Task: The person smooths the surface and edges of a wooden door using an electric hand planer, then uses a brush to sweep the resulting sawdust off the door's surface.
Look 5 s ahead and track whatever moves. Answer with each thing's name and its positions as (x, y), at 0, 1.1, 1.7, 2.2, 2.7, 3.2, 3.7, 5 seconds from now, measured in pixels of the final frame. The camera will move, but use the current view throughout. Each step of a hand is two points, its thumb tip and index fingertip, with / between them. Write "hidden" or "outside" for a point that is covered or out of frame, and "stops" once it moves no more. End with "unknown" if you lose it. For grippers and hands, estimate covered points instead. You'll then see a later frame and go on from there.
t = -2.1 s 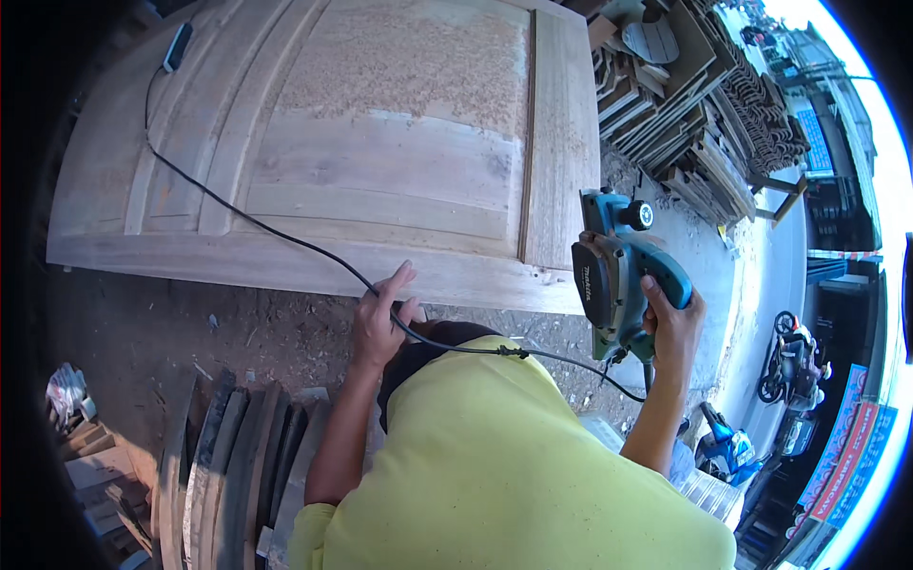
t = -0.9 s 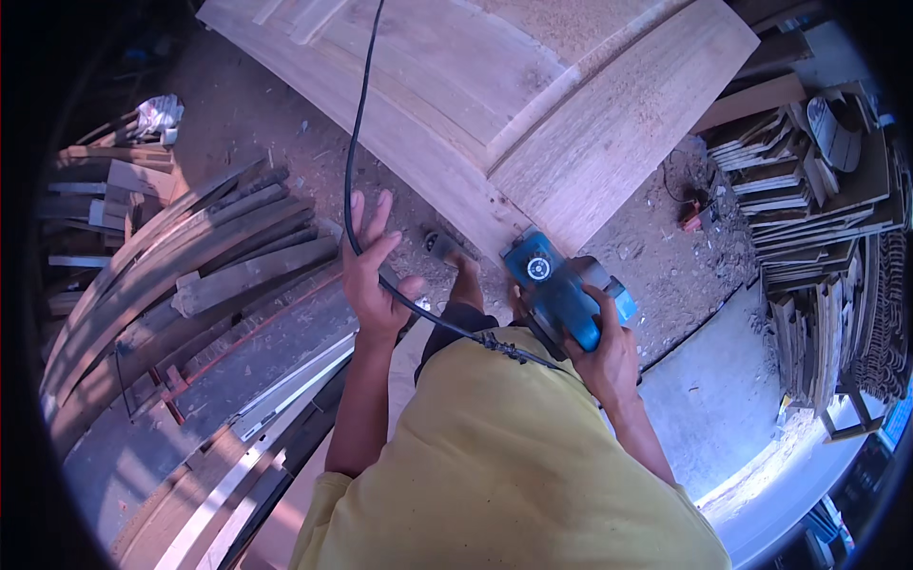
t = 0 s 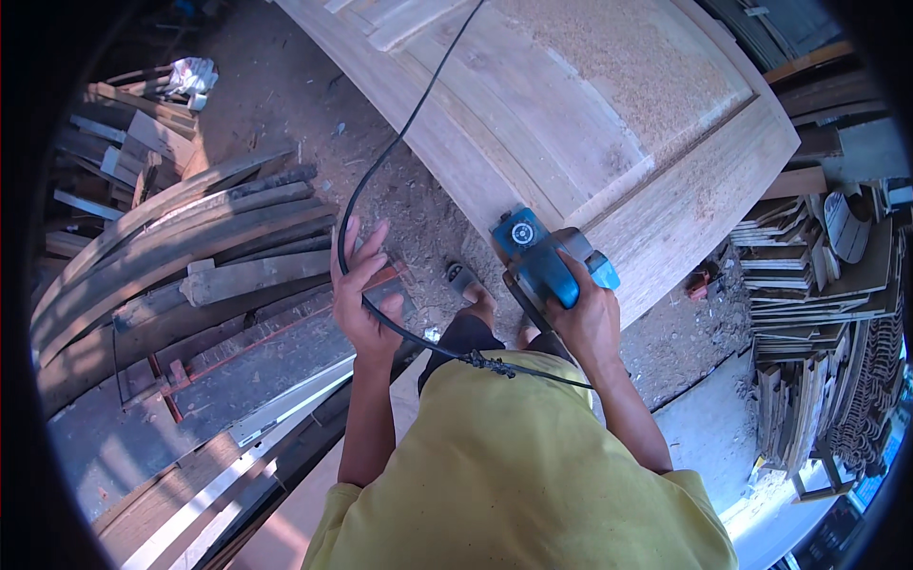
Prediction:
teal electric hand planer: (545, 268) (429, 121) (387, 74) (358, 44) (333, 23) (315, 8) outside outside
black power cord: (344, 235) (173, 120) (191, 48) (195, 26) (183, 33) (186, 26) (194, 15) outside
left hand: (404, 290)/(380, 255) (209, 146)/(210, 139) (202, 78)/(201, 73) (200, 49)/(199, 45) (181, 52)/(179, 52) (188, 40)/(187, 39) (198, 23)/(198, 22) outside
right hand: (552, 301)/(561, 250) (435, 125)/(441, 93) (392, 85)/(402, 59) (356, 54)/(369, 35) (332, 29)/(342, 15) (313, 11)/outside outside outside

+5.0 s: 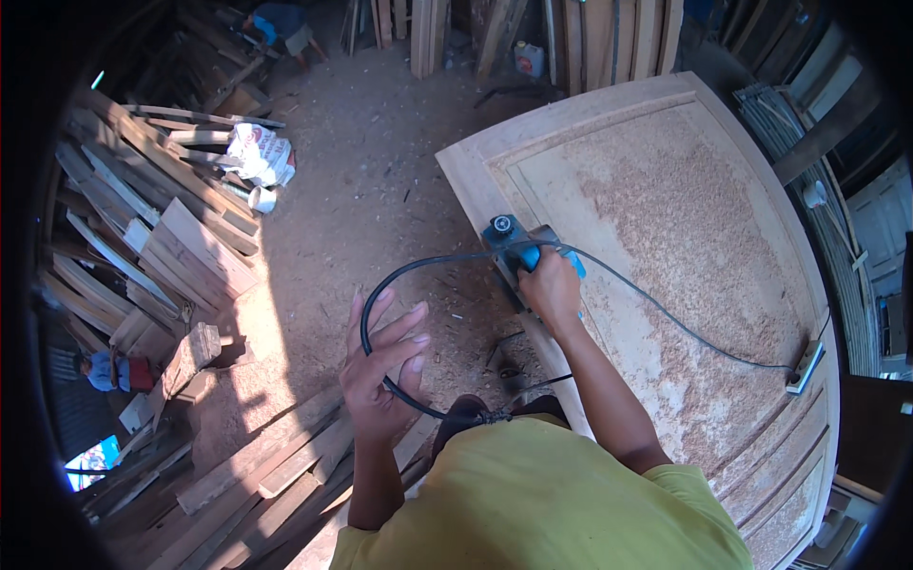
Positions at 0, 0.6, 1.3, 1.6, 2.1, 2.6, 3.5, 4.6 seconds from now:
teal electric hand planer: (524, 256) (493, 203) (453, 148) (443, 129) (469, 141) (494, 168) (461, 146) (508, 131)
black power cord: (388, 279) (379, 202) (417, 159) (419, 157) (430, 148) (446, 107) (418, 122) (453, 112)
left hand: (425, 350)/(420, 343) (389, 237)/(390, 232) (402, 166)/(410, 158) (399, 164)/(404, 157) (386, 135)/(402, 127) (388, 77)/(407, 74) (374, 95)/(392, 91) (404, 83)/(423, 79)
right hand: (524, 270)/(539, 257) (495, 214)/(504, 187) (452, 158)/(464, 139) (439, 136)/(455, 127) (469, 149)/(488, 151) (470, 165)/(493, 188) (440, 147)/(461, 161) (501, 135)/(525, 140)

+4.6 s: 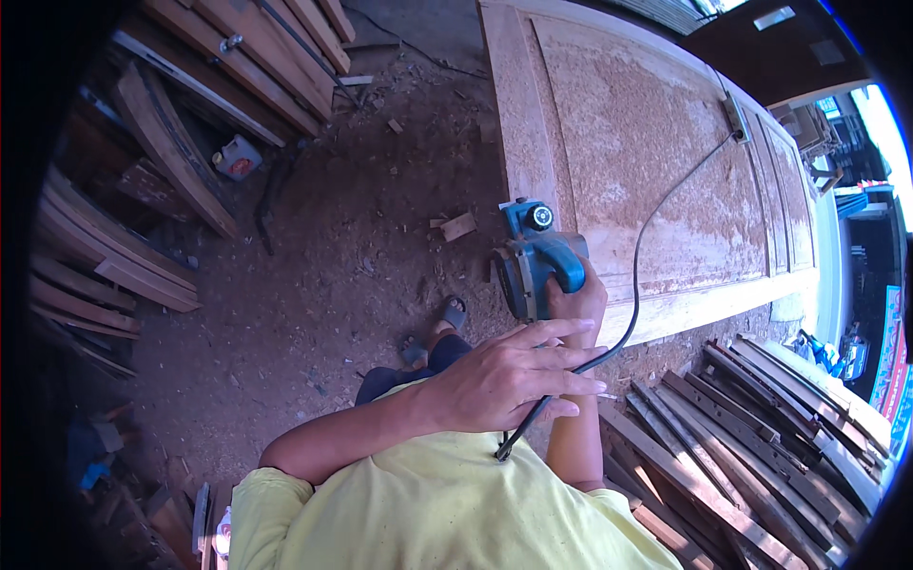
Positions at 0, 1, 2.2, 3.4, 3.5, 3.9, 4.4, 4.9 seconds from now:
teal electric hand planer: (539, 262) (513, 93) (492, 7) (475, 313) (452, 367) (373, 442) (427, 417) (461, 274)
black power cord: (616, 348) (533, 149) (479, 44) (511, 175) (525, 186) (527, 239) (515, 180) (427, 61)
left hand: (570, 416)/(594, 386) (502, 162)/(518, 140) (449, 35)/(466, 17) (485, 188)/(509, 182) (492, 252)/(521, 248) (495, 332)/(550, 318) (482, 241)/(501, 239) (407, 61)/(411, 65)
right hand: (555, 277)/(570, 251) (521, 98)/(534, 85) outside (458, 326)/(477, 339) (439, 374)/(455, 387) (371, 447)/(373, 454) (421, 414)/(431, 429) (451, 273)/(470, 292)

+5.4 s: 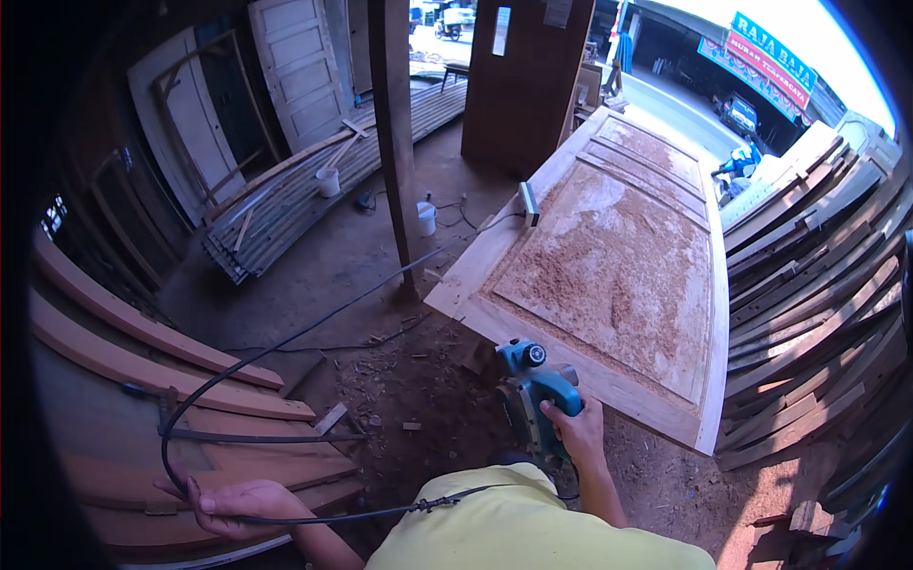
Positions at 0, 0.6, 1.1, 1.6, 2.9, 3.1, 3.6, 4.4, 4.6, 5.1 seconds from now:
teal electric hand planer: (539, 395) (401, 296) (402, 252) (426, 251) (466, 313) stops
black power cord: (193, 399) (167, 351) (289, 316) (443, 238) stops
white power strip: (529, 202) (411, 327) (389, 352) stops
left hand: (208, 498)/(194, 472) (146, 370)/(141, 364) (287, 266)/(294, 276) (324, 274)/(328, 264) (365, 99)/(350, 79) (363, 103)/(350, 82) (343, 128)/(334, 106) (306, 193)/(306, 194) (341, 175)/(343, 178) (388, 144)/(393, 148)
right hand: (543, 405)/(552, 401) (400, 290)/(411, 283) (390, 240)/(402, 240) (414, 234)/(423, 243) (454, 301)/(464, 310) (459, 304)/(467, 313) (536, 208)/(532, 207) (374, 279)/(373, 287) (382, 247)/(382, 253) (401, 179)/(397, 187)

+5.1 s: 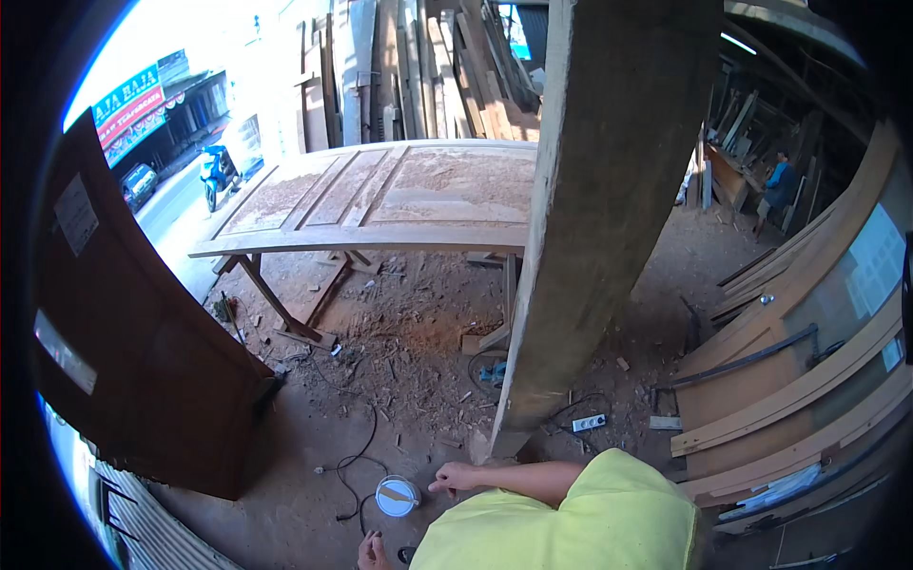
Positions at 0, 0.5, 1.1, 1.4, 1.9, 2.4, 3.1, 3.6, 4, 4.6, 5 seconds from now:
left hand: (379, 541)/(375, 534) (284, 543)/(291, 530) (244, 501)/(235, 483) (211, 443)/(211, 429) (209, 394)/(212, 372) (192, 375)/(201, 357) (186, 361)/(198, 352) (188, 360)/(197, 347) (186, 357)/(196, 347) (202, 337)/(211, 328) (216, 315)/(221, 307)
right hand: (430, 491)/(443, 492) (297, 527)/(298, 524) (239, 481)/(245, 483) (214, 428)/(221, 429) (219, 372)/(221, 373) (209, 359)/(211, 362) (211, 356)/(213, 360) (205, 351)/(209, 352) (206, 350)/(208, 351) (221, 334)/(221, 336) (225, 306)/(225, 309)

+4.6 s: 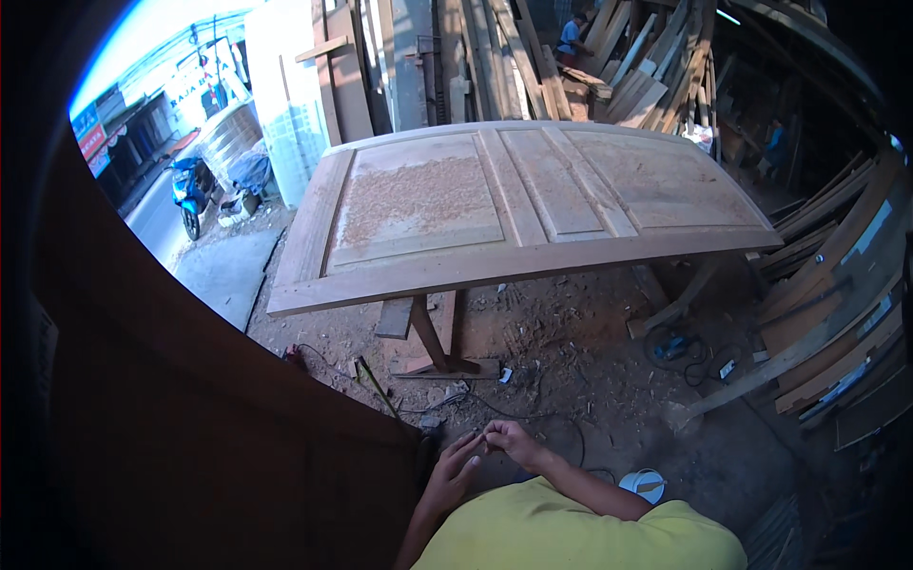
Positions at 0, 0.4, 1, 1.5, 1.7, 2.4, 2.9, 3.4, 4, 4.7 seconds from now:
left hand: (480, 461)/(480, 436) (470, 412)/(456, 392) (461, 389)/(442, 374) (481, 374)/(473, 356) (485, 369)/(480, 352) (481, 376)/(471, 354) (480, 373)/(471, 352) (477, 374)/(472, 353) (484, 372)/(476, 351) (476, 379)/(472, 357)
right hand: (484, 434)/(481, 437) (459, 388)/(452, 391) (447, 374)/(442, 380) (476, 356)/(476, 360) (484, 353)/(483, 355) (479, 355)/(473, 356) (477, 356)/(475, 356) (480, 355)/(479, 352) (487, 348)/(487, 347) (490, 328)/(494, 333)

